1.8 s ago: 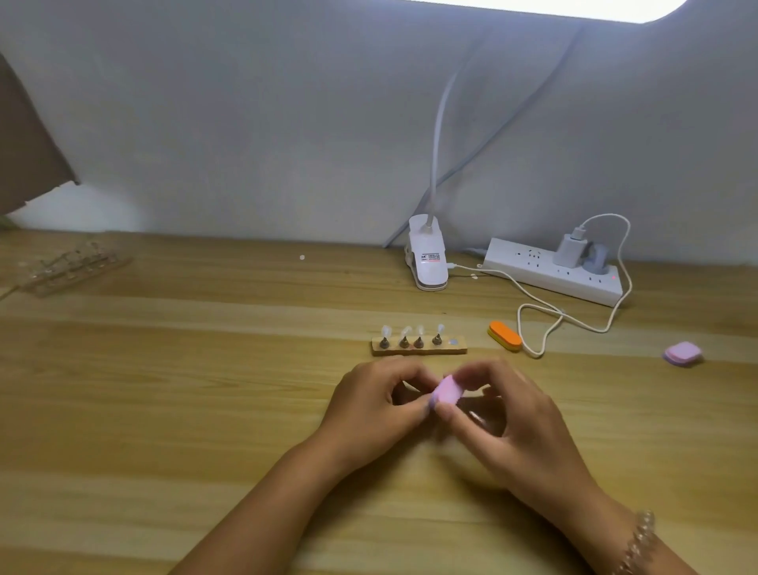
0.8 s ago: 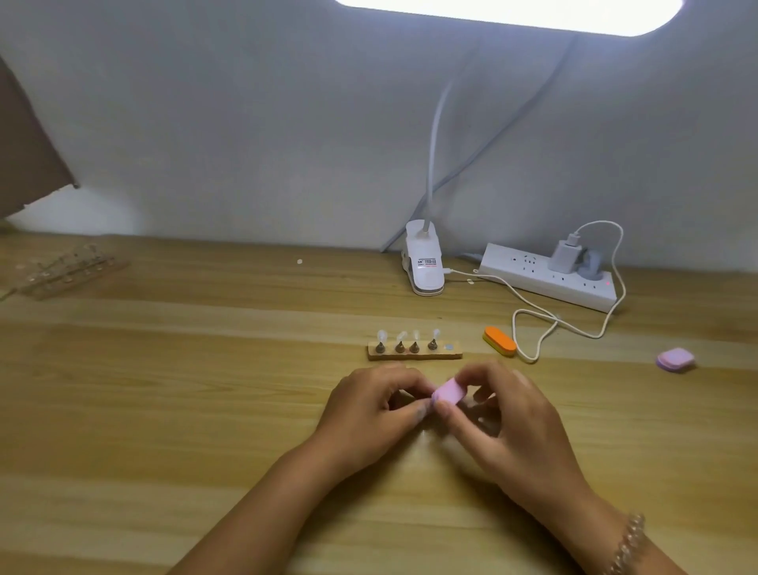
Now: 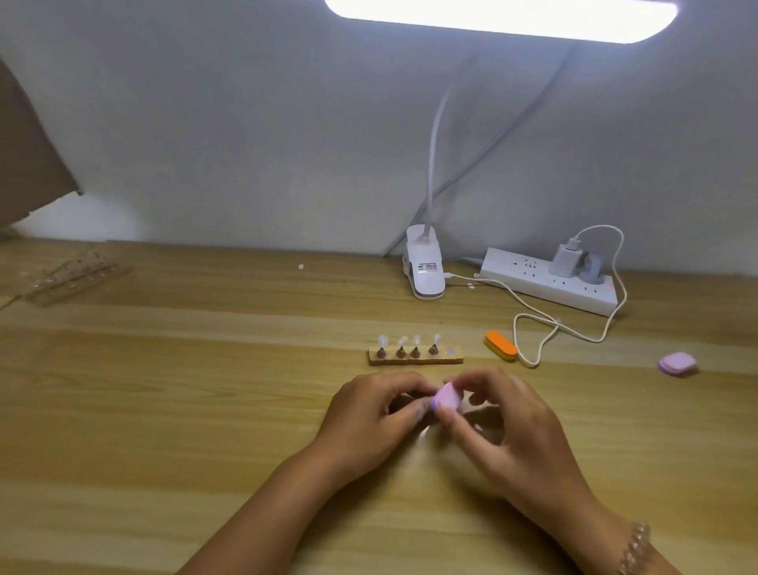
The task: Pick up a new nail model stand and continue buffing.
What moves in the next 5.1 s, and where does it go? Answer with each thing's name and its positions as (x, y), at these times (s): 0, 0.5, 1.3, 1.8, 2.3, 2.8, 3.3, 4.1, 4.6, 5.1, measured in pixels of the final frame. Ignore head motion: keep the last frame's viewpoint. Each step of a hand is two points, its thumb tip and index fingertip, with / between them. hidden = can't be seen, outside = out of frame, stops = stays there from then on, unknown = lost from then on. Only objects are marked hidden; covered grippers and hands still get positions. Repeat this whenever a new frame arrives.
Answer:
pink and purple nail buffer: (447, 397) (451, 392) (442, 402) (442, 404) (439, 407) (441, 401) (452, 395) (461, 403) (447, 394) (450, 396)
right hand: (438, 414)/(451, 397) (441, 415)/(455, 393) (435, 419)/(449, 398) (438, 419)/(447, 399) (436, 423)/(442, 397) (438, 421)/(445, 390) (451, 419)/(449, 387) (456, 428)/(450, 393) (441, 426)/(448, 390) (440, 414)/(452, 399)

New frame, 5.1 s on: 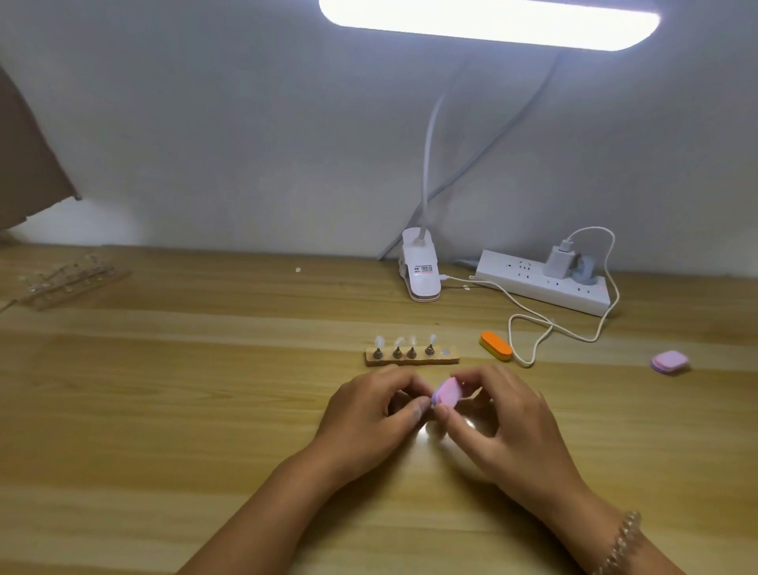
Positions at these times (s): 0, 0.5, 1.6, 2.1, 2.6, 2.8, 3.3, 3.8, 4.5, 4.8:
right hand: (436, 412)/(449, 397) (432, 413)/(444, 392) (442, 408)/(452, 392) (437, 409)/(449, 387) (436, 425)/(435, 387) (435, 427)/(437, 384) (438, 420)/(452, 386) (438, 416)/(444, 373) (428, 427)/(431, 392) (432, 420)/(441, 388)

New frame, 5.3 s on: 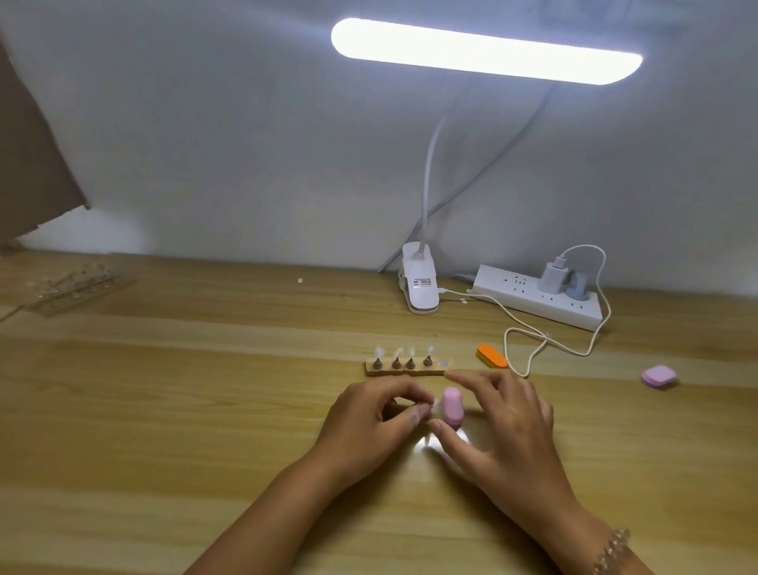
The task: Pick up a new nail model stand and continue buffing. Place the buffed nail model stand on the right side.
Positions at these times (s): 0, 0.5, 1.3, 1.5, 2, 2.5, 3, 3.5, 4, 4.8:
pink and purple nail buffer: (452, 407) (452, 407) (452, 407) (452, 407) (452, 407) (452, 407) (566, 423) (609, 408) (591, 386) (374, 364)
wooden nail model stand: (410, 368) (410, 368) (410, 368) (410, 368) (411, 368) (525, 361) outside outside outside hidden
metal peg with nail tip: (434, 405) (462, 378) (447, 357) (447, 358) (449, 359) (572, 370) hidden hidden hidden hidden
left hand: (425, 408)/(434, 407) (420, 396)/(422, 389) (403, 374)/(399, 375) (398, 375)/(392, 377) (393, 379)/(378, 377) (455, 429)/(444, 376) (583, 443)/(560, 409) (643, 430)/(593, 388) (612, 401)/(592, 374) (130, 364)/(59, 350)
right hand: (437, 427)/(443, 387) (463, 387)/(469, 381) (445, 359)/(447, 353) (445, 359)/(449, 348) (441, 364)/(451, 360) (566, 390)/(567, 374) outside outside outside (370, 360)/(373, 378)

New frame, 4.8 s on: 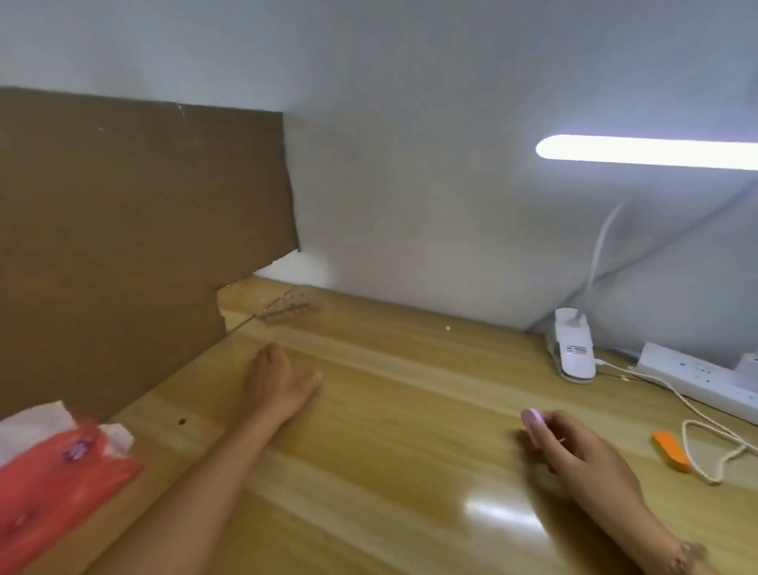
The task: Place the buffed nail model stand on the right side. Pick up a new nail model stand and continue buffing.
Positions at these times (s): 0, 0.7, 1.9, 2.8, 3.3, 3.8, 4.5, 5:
pink and purple nail buffer: (533, 421) (516, 407) (665, 476) (655, 484) (662, 486) (641, 505) (653, 516) (649, 501)
wooden nail model stand: (290, 312) (303, 310) (561, 461) (579, 472) (573, 469) (586, 473) stops
wooden nail model stand: (282, 302) (298, 300) (579, 444) (591, 447) stops
metal peg with nail tip: hidden hidden (594, 456) (618, 473) (626, 476) (603, 497) (606, 502) (597, 482)
left hand: (321, 373)/(279, 352) (297, 318)/(276, 305) (549, 457)/(509, 428) (542, 466)/(534, 444) (535, 455)/(528, 438) (595, 519)/(605, 490) (608, 513)/(604, 500) (590, 491)/(599, 492)
right hand: (532, 415)/(529, 434) (506, 402)/(510, 419) (639, 472)/(636, 472) (607, 477)/(626, 485) (617, 480)/(633, 490) (594, 503)/(607, 505) (597, 506)/(620, 502) (622, 504)/(641, 490)

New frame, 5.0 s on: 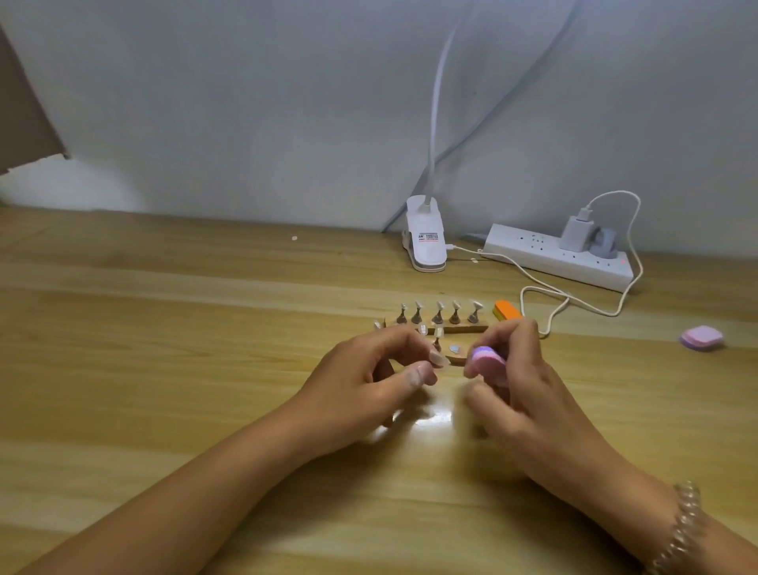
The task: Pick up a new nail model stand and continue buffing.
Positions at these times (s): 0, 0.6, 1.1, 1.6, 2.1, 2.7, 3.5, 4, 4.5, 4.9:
pink and purple nail buffer: (487, 364) (440, 353) (444, 356) (443, 367) (443, 363) (449, 363) (443, 375) (450, 365) (452, 360) (436, 380)
metal peg with nail tip: (437, 359) (422, 349) (429, 351) hidden hidden hidden hidden hidden hidden hidden
left hand: (430, 370)/(440, 369) (420, 355)/(433, 367) (422, 363)/(442, 367) (422, 373)/(438, 385) (426, 370)/(437, 382) (428, 379)/(441, 387) (427, 379)/(440, 386) (422, 379)/(440, 384) (428, 382)/(445, 387) (422, 382)/(441, 387)
right hand: (462, 376)/(479, 354) (450, 378)/(430, 316) (430, 385)/(443, 333) (428, 391)/(440, 348) (427, 384)/(451, 353) (435, 379)/(461, 366) (424, 394)/(460, 374) (433, 385)/(465, 362) (435, 381)/(465, 363) (421, 404)/(446, 369)

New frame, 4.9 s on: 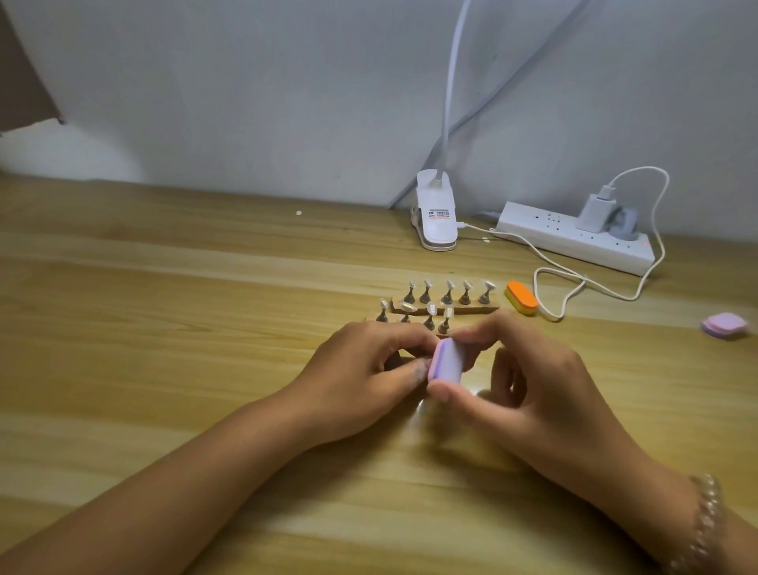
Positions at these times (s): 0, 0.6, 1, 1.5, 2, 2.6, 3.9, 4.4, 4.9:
pink and purple nail buffer: (445, 362) (463, 344) (451, 357) (455, 348) (453, 357) (459, 349) (465, 351) (465, 351) (466, 345)
left hand: (430, 363)/(450, 369) (433, 359)/(448, 367) (429, 360)/(448, 367) (433, 362)/(450, 371) (432, 356)/(449, 361) (433, 358)/(452, 365) (444, 365)/(448, 369) (445, 358)/(437, 364) (445, 367)/(438, 363)
right hand: (430, 386)/(456, 350) (442, 372)/(473, 344) (434, 379)/(463, 350) (440, 370)/(456, 339) (445, 384)/(452, 341) (444, 376)/(461, 334) (451, 372)/(460, 340) (470, 367)/(458, 334) (470, 363)/(457, 335)

